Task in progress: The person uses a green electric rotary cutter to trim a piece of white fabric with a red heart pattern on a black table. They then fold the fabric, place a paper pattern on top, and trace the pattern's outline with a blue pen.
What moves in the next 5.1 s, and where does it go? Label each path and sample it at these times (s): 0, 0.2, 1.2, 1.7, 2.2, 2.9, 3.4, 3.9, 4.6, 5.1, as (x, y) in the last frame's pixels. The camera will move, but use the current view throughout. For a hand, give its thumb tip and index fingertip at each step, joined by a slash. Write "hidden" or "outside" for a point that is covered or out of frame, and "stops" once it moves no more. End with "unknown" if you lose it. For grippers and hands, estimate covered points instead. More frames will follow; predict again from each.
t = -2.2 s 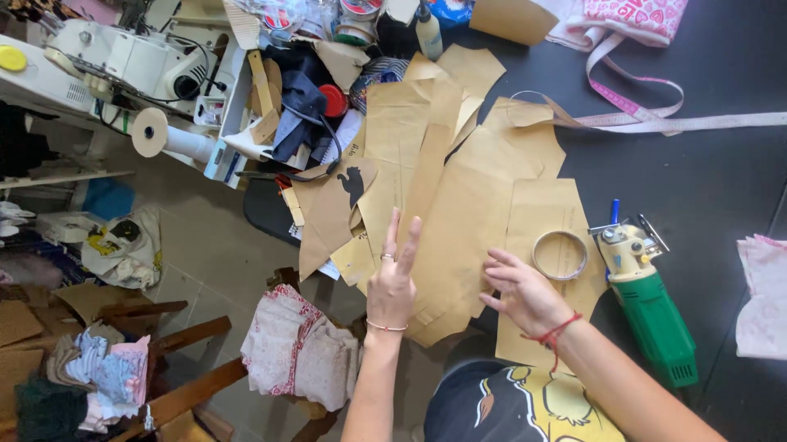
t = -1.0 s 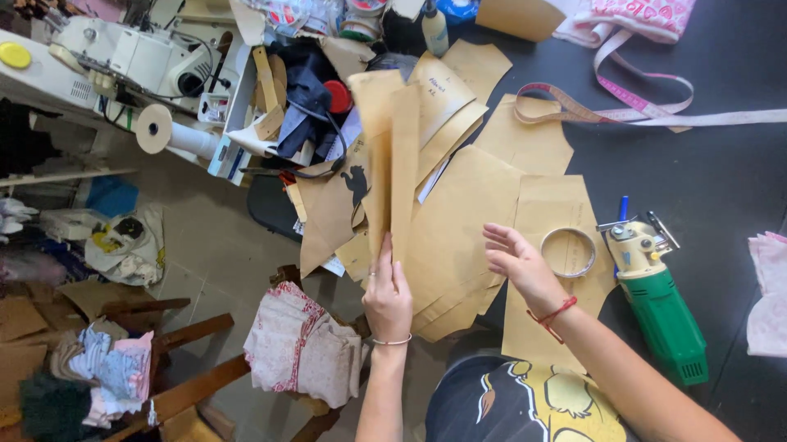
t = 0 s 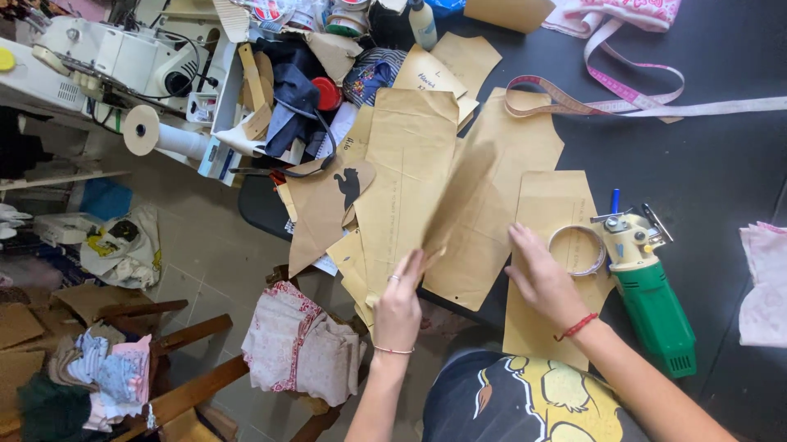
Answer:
stack of large tan paper patterns: (424, 203) (410, 186) (499, 218) stops
plain tan sleeve pattern: hidden hidden (409, 104) (504, 202) (501, 209) stops
tan sleeve pattern marked L Manga x2: hidden hidden hidden (417, 104) (436, 118) (496, 194) stops
bunch of small tan patterns marked M DEL: hidden hidden (355, 152) (371, 160) (371, 160) (381, 155) (369, 144) (350, 129) (382, 152) (375, 148)
brown paper pattern with black animal shape: (326, 211) (326, 211) (326, 211) (326, 211) (326, 211) (326, 211) (315, 211) (289, 208) (314, 207) (316, 211)
left hand: (408, 290)/(423, 263) (394, 282)/(411, 246) (404, 172)/(413, 151) (492, 239)/(503, 234) (477, 186)/(441, 146) (437, 216)/(416, 184) (393, 197)/(387, 175) (338, 161)/(351, 147) (414, 198)/(410, 177) (402, 169)/(403, 162)
right hand: (508, 270)/(509, 229) (518, 253)/(519, 221) (536, 264)/(575, 209) (531, 258)/(536, 224) (536, 259)/(540, 226) (542, 257)/(544, 226) (524, 255)/(525, 224) (536, 259)/(539, 220) stops

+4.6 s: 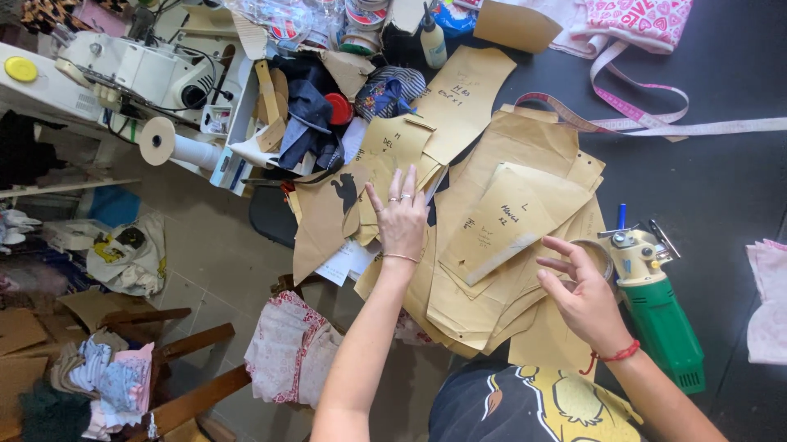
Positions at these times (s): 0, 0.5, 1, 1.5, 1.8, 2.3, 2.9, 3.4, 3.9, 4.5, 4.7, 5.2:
brown paper patterns marked ESP x1 XL: hidden hidden (451, 218) (499, 255) (508, 252) (473, 253) (487, 236) (549, 280) outside outside outside outside
plain tan bodice patterns: hidden hidden (456, 225) (503, 261) (530, 269) (519, 264) stops
left hand: (425, 211)/(421, 191) (414, 183)/(415, 177) (466, 230)/(471, 222) (517, 292)/(499, 303) (483, 268)/(461, 281) (464, 269)/(465, 256) (486, 285)/(489, 263) (530, 322)/(507, 298) outside outside outside outside
right hand: (542, 277)/(546, 237) (542, 277)/(547, 236) (534, 264)/(536, 232) (562, 244)/(565, 231) (568, 257)/(578, 229) (544, 284)/(561, 245) (575, 268)/(589, 233) (631, 335)/(627, 280) outside outside outside outside

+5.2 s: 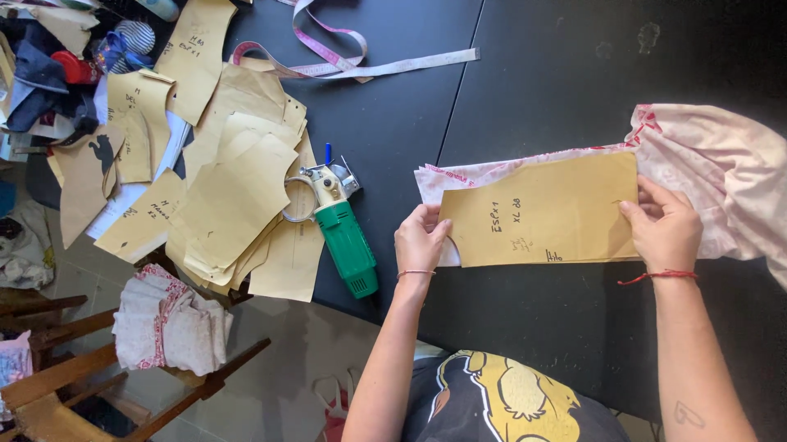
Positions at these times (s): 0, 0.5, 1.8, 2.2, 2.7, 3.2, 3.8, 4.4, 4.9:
brown paper patterns marked ESP x1 XL: (541, 210) (540, 218) (537, 218) (539, 218) (539, 214) (538, 211) (537, 211) (536, 212) (525, 216)
left hand: (446, 222)/(445, 210) (441, 216)/(435, 215) (438, 210)/(429, 218) (442, 209)/(446, 209) (515, 259)/(512, 231) (513, 259)/(512, 235) (496, 254)/(516, 237) (510, 254)/(521, 236) (509, 254)/(515, 237)
right hand: (623, 205)/(638, 176) (622, 206)/(636, 187) (623, 199)/(634, 191) (624, 197)/(634, 191) (629, 198)/(637, 189) (620, 209)/(637, 183) (616, 221)/(619, 187) (587, 237)/(616, 188) (599, 229)/(609, 202)

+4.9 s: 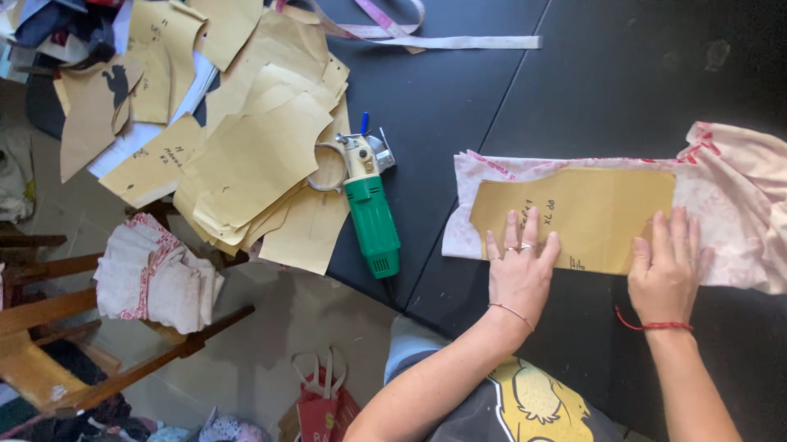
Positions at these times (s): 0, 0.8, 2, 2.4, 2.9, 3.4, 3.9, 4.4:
blue pen: (365, 124) (370, 127) (497, 217) (486, 218) (479, 185) (518, 151) (556, 181) (628, 168)
left hand: (543, 255)/(553, 239) (540, 249)/(543, 239) (548, 254)/(535, 220) (544, 259)/(534, 234) (546, 230)/(526, 222) (542, 241)/(531, 212) (537, 237)/(534, 209) (557, 268)/(545, 209)
right hand: (638, 243)/(654, 217) (373, 110)/(367, 116) (486, 231)/(477, 228) (476, 238)/(477, 241) (466, 207)/(465, 200) (496, 167)/(494, 160) (535, 181)/(534, 173) (606, 167)/(603, 163)

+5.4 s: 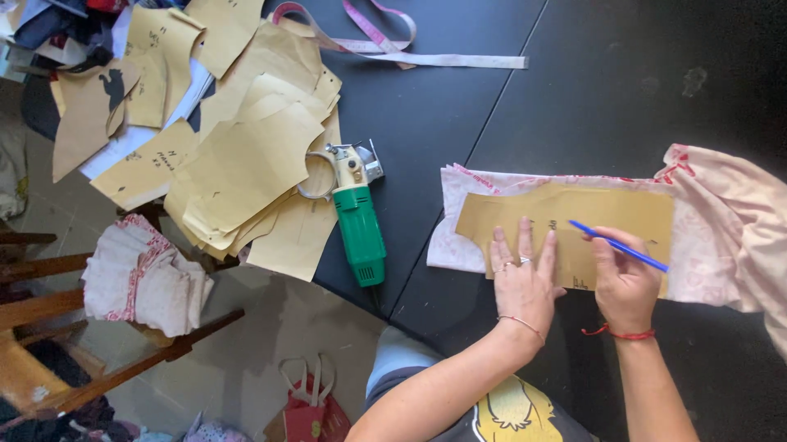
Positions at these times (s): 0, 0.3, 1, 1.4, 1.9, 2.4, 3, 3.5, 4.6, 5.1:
blue pen: (619, 246) (502, 233) (469, 201) (578, 208) (530, 286) (619, 307) (626, 278) (635, 290) (623, 312) (637, 320)
pink and white measuring tape: (384, 48) (384, 48) (384, 48) (384, 48) (388, 46) (522, 55) (496, 69) (473, 72) (455, 76) (445, 75)
brown paper patterns marked ESP x1 XL: (569, 237) (577, 239) (585, 242) (585, 242) (585, 242) (585, 242) (585, 242) (585, 242) (585, 242) (570, 240)
left hand: (560, 286)/(552, 236) (566, 279)/(538, 260) (565, 290)/(544, 259) (554, 264)/(544, 231) (508, 67)/(498, 54) (701, 263)/(690, 247) (649, 250)/(654, 241) (646, 244)/(661, 246) (638, 213)/(674, 205) (671, 314)/(697, 232)
right hand: (594, 241)/(594, 232) (503, 240)/(504, 233) (460, 221)/(469, 216) (550, 214)/(548, 207) (554, 267)/(578, 230) (684, 283)/(710, 278) (709, 247)/(718, 256) (747, 268)/(755, 251) (733, 288)/(739, 271) (748, 303)/(758, 281)

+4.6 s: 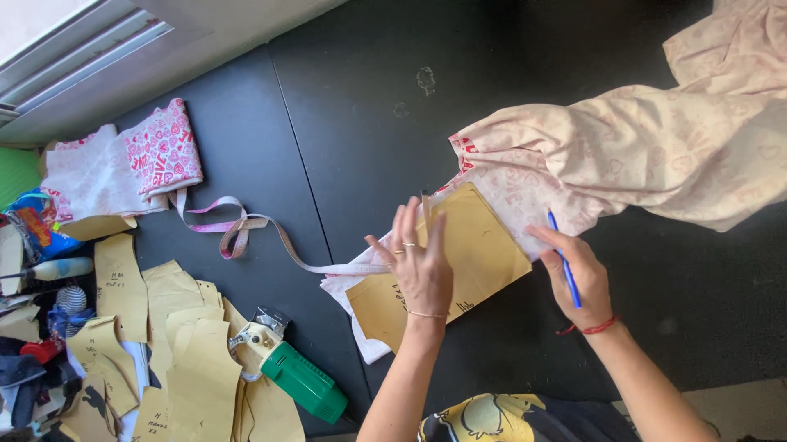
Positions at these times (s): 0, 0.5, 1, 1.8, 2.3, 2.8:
blue pen: (564, 258) (580, 257) (532, 208) (625, 301) (617, 257) (617, 257)
brown paper patterns marked ESP x1 XL: (443, 266) (447, 260) (445, 259) (445, 259) (468, 309) (621, 394)
left hand: (434, 237)/(449, 215) (538, 280)/(495, 208) (540, 258)/(500, 205) (521, 289)/(482, 221) (506, 377)/(509, 365) (421, 291)/(419, 262)
right hand: (540, 244)/(535, 225) (558, 250)/(553, 224) (519, 209)/(522, 199) (603, 329)/(605, 304) (585, 319)/(565, 294) outside

